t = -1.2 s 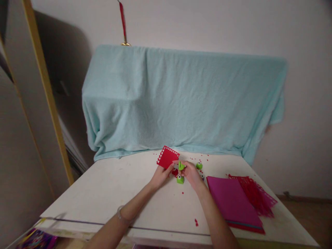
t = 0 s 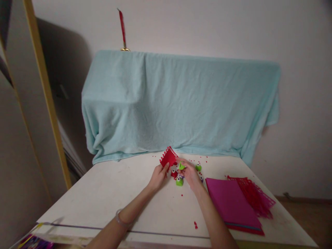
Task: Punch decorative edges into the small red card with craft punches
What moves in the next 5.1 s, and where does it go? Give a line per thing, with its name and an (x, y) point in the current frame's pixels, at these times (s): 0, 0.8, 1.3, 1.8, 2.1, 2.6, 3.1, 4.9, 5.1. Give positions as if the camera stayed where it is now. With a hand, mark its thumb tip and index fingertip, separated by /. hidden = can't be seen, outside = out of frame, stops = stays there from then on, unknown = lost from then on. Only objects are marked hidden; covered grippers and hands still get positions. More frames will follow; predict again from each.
right hand: (183, 163)/(178, 159) (175, 167)/(177, 160) (175, 166)/(177, 160) (176, 165)/(177, 162) (176, 165)/(177, 162) (176, 165)/(178, 161) (176, 165)/(178, 161) (173, 168)/(173, 164) (173, 168)/(173, 164)

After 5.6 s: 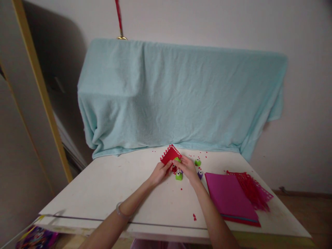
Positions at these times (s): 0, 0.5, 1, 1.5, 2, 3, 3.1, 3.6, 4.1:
small red card with punched edges: (170, 156) (172, 157) (171, 156) (171, 156) (171, 158) (168, 153) (167, 152) stops

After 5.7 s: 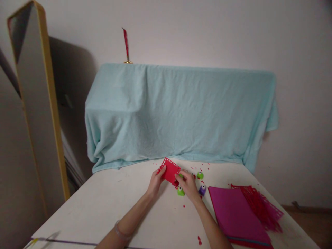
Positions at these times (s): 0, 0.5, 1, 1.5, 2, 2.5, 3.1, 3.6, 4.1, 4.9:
left hand: (166, 167)/(171, 168) (165, 167)/(165, 161) (165, 169)/(164, 161) (165, 170)/(164, 162) (165, 172)/(164, 164) (164, 170)/(164, 164) (164, 170)/(164, 164) (164, 169)/(164, 163) (164, 168)/(164, 165) (164, 168)/(163, 167)

